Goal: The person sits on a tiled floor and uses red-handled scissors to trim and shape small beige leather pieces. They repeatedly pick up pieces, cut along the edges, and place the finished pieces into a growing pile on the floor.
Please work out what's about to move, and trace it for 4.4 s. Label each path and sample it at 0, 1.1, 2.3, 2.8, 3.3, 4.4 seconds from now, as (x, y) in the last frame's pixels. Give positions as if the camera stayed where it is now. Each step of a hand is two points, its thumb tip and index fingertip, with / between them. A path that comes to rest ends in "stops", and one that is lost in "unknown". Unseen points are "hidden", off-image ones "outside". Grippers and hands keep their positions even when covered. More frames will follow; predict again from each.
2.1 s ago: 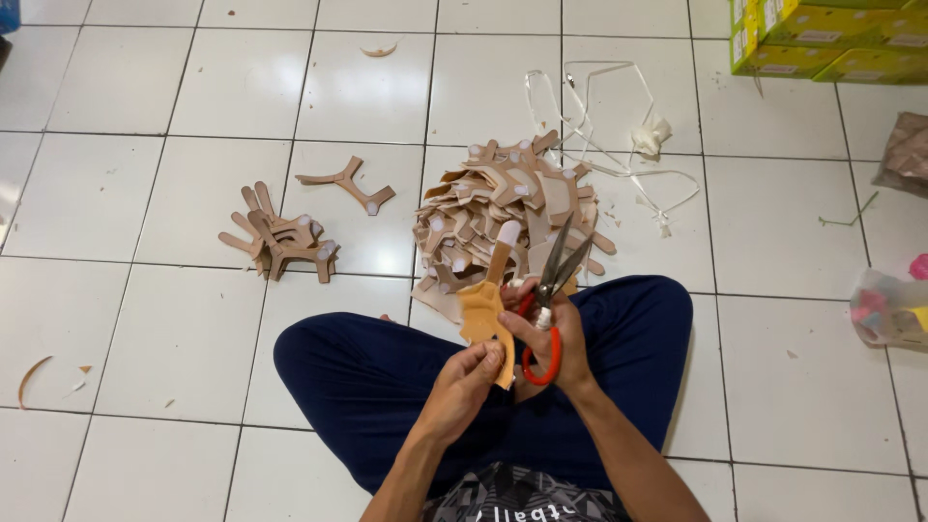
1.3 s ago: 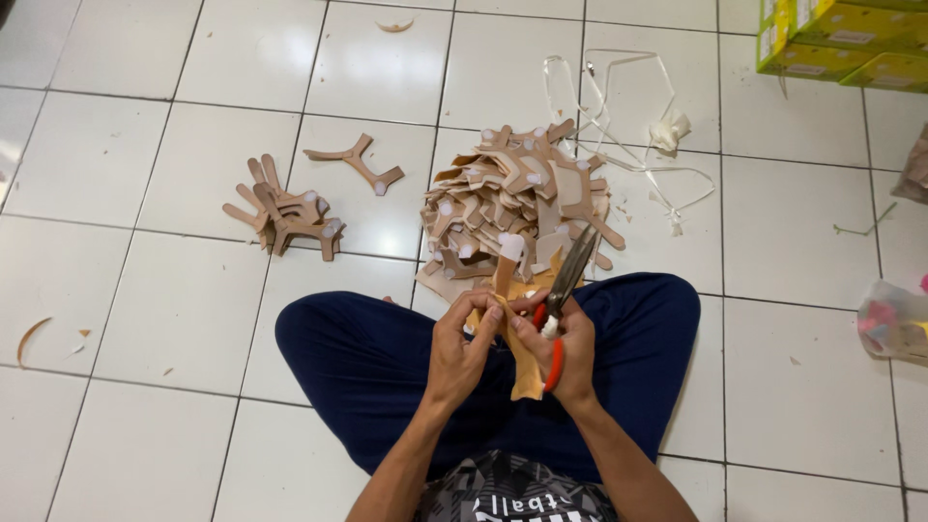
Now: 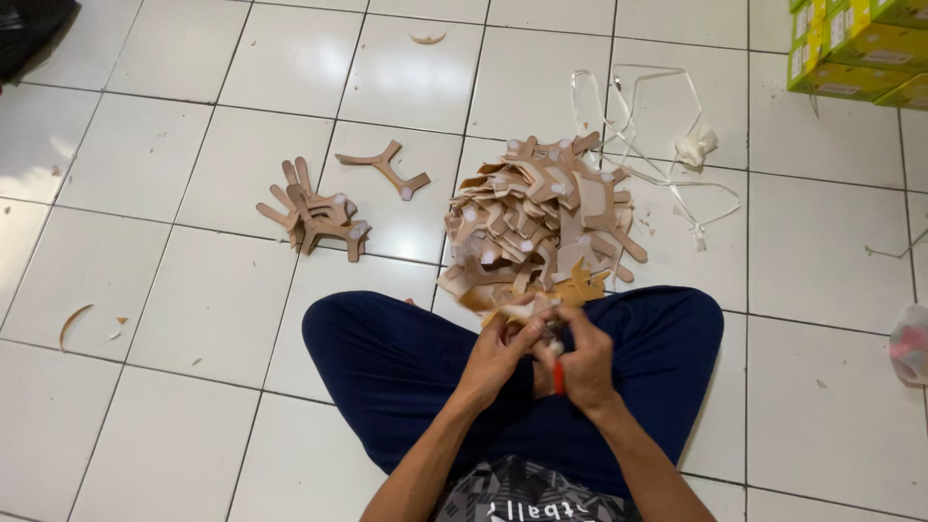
red-handled scissors: (555, 348) (535, 374) stops
beige leather sandal strap piece: (515, 312) (434, 300) (456, 291) (482, 288) (495, 291) (492, 271)
left hand: (531, 321)/(526, 302) (471, 299)/(475, 289) (476, 310)/(482, 296) (474, 308)/(469, 270) (484, 319)/(483, 282) (498, 321)/(491, 292)
right hand: (535, 328)/(554, 308) (529, 379)/(521, 394) (545, 369)/(536, 395) (522, 381)/(517, 384) (529, 391)/(536, 408) (534, 371)/(521, 386)

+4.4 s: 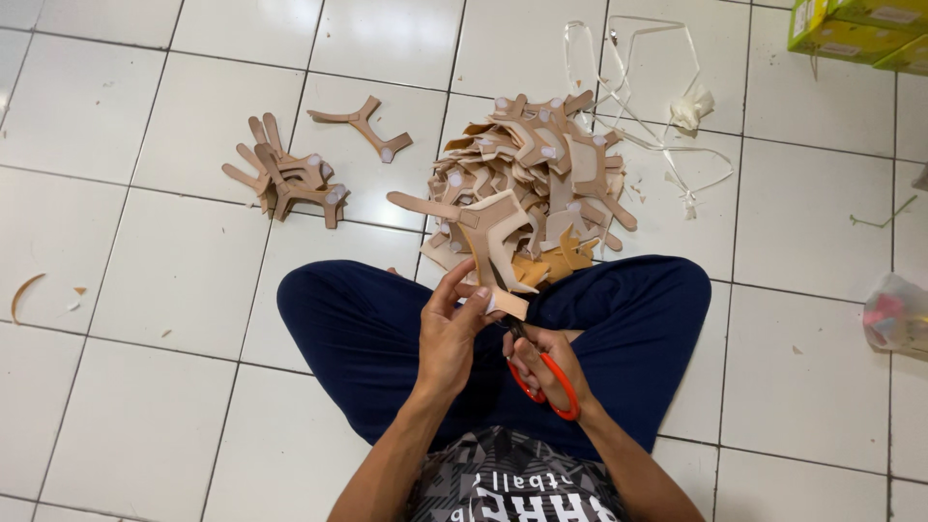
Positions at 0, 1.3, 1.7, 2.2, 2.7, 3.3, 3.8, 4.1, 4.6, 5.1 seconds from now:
red-handled scissors: (525, 345) (524, 350) (531, 330) (534, 335) (533, 334) (535, 351) (531, 353) (533, 357) (552, 316) (595, 231)
beige leather sandal strap piece: (478, 239) (477, 272) (510, 289) (454, 274) (450, 285) (458, 285) (467, 296) (475, 298) (363, 143) (360, 111)
left hand: (484, 292)/(477, 262) (462, 270)/(457, 254) (498, 294)/(491, 282) (458, 255)/(465, 250) (466, 274)/(463, 272) (479, 306)/(463, 273) (467, 290)/(462, 268) (477, 298)/(469, 276) (365, 156)/(336, 136) (393, 181)/(370, 158)
right hand: (520, 342)/(507, 356) (522, 351)/(510, 366) (534, 325)/(512, 341) (528, 341)/(518, 346) (527, 336)/(526, 359) (534, 370)/(530, 373) (529, 365)/(524, 377) (529, 361)/(525, 381) (556, 310)/(538, 333) (603, 211)/(575, 232)

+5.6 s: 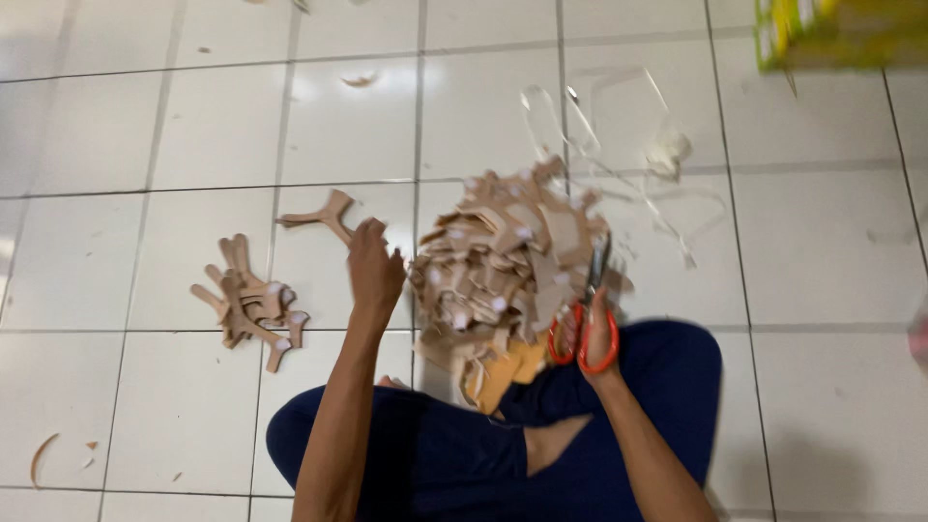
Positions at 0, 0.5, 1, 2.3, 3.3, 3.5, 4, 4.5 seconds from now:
red-handled scissors: (590, 300) (589, 303) (580, 311) (578, 385) (533, 453) (544, 466) (557, 476) (556, 482)
beige leather sandal strap piece: hidden (565, 248) (518, 273) (518, 383) (486, 385) (491, 397) (474, 414) (471, 430)
left hand: (400, 242)/(384, 214) (574, 239)/(595, 224) (505, 251)/(507, 238) (481, 387)/(478, 378) (460, 383)/(473, 382) (463, 386)/(472, 392) (468, 412)/(463, 410) (466, 426)/(460, 427)
right hand: (605, 279)/(565, 298) (612, 284)/(568, 294) (579, 301)/(552, 306) (537, 392)/(550, 361) (544, 458)/(515, 461) (562, 470)/(525, 477) (570, 488)/(539, 484) (565, 497)/(541, 493)

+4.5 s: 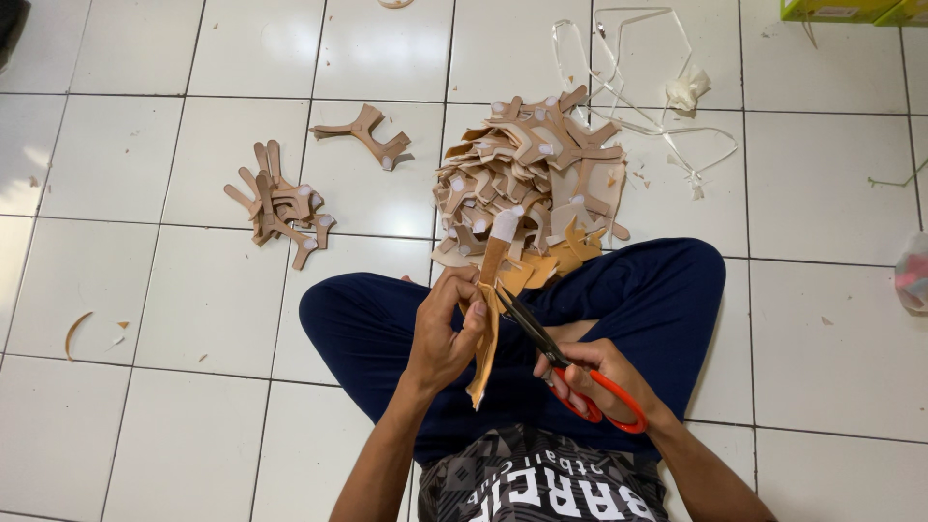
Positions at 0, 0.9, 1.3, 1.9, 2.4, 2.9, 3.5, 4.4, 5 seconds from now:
red-handled scissors: (560, 362) (559, 363) (561, 366) (572, 299) (612, 275) (579, 319) (560, 324) (553, 315) (565, 322)
beige leather sandal strap piece: (487, 307) (486, 308) (487, 322) (517, 309) (553, 284) (489, 282) (493, 301) (494, 250) (515, 196)
left hand: (483, 302)/(476, 306) (481, 300)/(475, 306) (483, 313)/(476, 316) (517, 305)/(518, 309) (468, 295)/(457, 261) (487, 290)/(481, 266) (488, 299)/(484, 276) (516, 277)/(526, 277) (512, 248)/(508, 244)
right hand: (569, 368)/(544, 379) (569, 371)/(543, 379) (564, 376)/(544, 383) (531, 307)/(544, 285) (574, 279)/(587, 265) (543, 318)/(569, 285) (535, 350)/(560, 304) (532, 296)/(546, 282) (550, 329)/(543, 308)

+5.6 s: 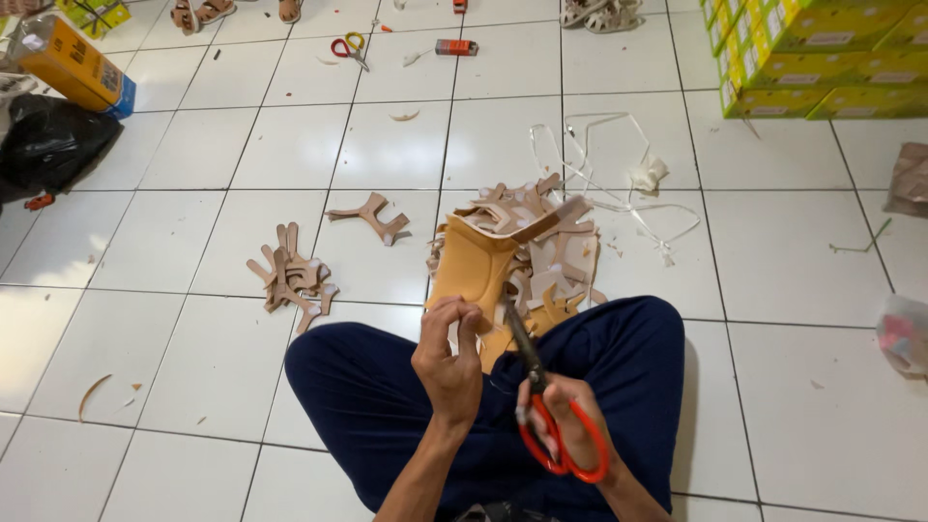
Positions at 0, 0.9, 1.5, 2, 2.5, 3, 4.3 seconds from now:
red-handled scissors: (541, 391) (539, 342) (551, 385) (563, 374) (541, 364) (514, 399) (531, 346)
beige leather sandal strap piece: (477, 261) (509, 321) (480, 335) (494, 347) (461, 317) (412, 313) (448, 304)
left hand: (476, 313)/(471, 310) (494, 306)/(492, 293) (472, 311)/(471, 306) (483, 312)/(483, 308) (484, 326)/(492, 328) (449, 317)/(451, 313) (473, 312)/(481, 314)
right hand: (559, 376)/(523, 402) (511, 325)/(526, 315) (551, 380)/(539, 403) (524, 387)/(541, 360) (517, 358)/(545, 329) (514, 399)/(496, 412) (528, 346)/(515, 359)

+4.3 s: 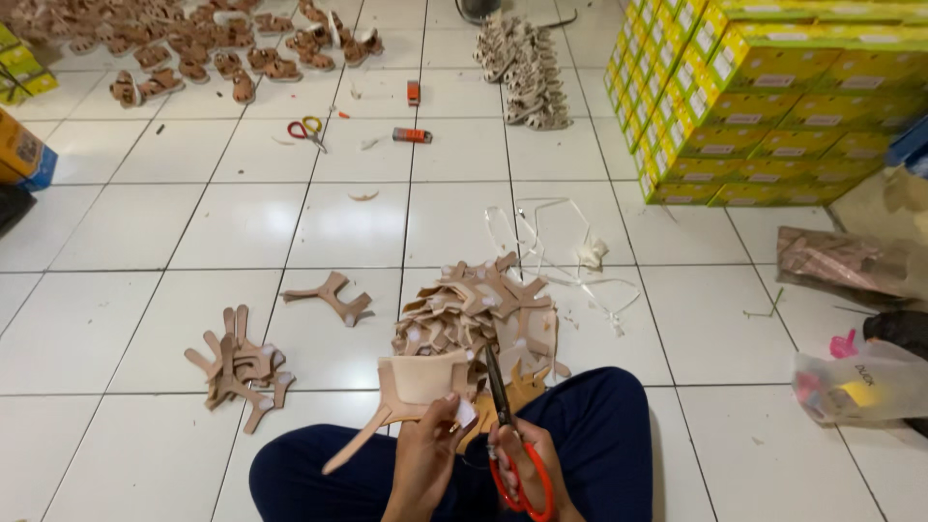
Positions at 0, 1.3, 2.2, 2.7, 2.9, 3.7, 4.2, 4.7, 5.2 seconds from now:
red-handled scissors: (508, 428) (504, 442) (504, 449) (506, 461) (502, 463) (502, 465) (511, 474) (505, 463) (510, 473)
beige leather sandal strap piece: (420, 389) (431, 344) (463, 345) (467, 355) (460, 363) (462, 358) (469, 372) (461, 375) (458, 380)
left hand: (446, 395)/(454, 397) (444, 385)/(440, 366) (447, 379)/(439, 338) (447, 394)/(439, 353) (435, 383)/(436, 356) (453, 413)/(450, 388) (467, 403)/(455, 374) (464, 404)/(455, 380) (438, 390)/(430, 374)
right hand: (505, 428)/(491, 443) (502, 443)/(495, 464) (499, 457)/(487, 460) (497, 472)/(502, 489) (493, 474)/(496, 487) (503, 467)/(492, 484) (503, 470)/(504, 499) (504, 461)/(496, 487) (502, 471)/(506, 502)

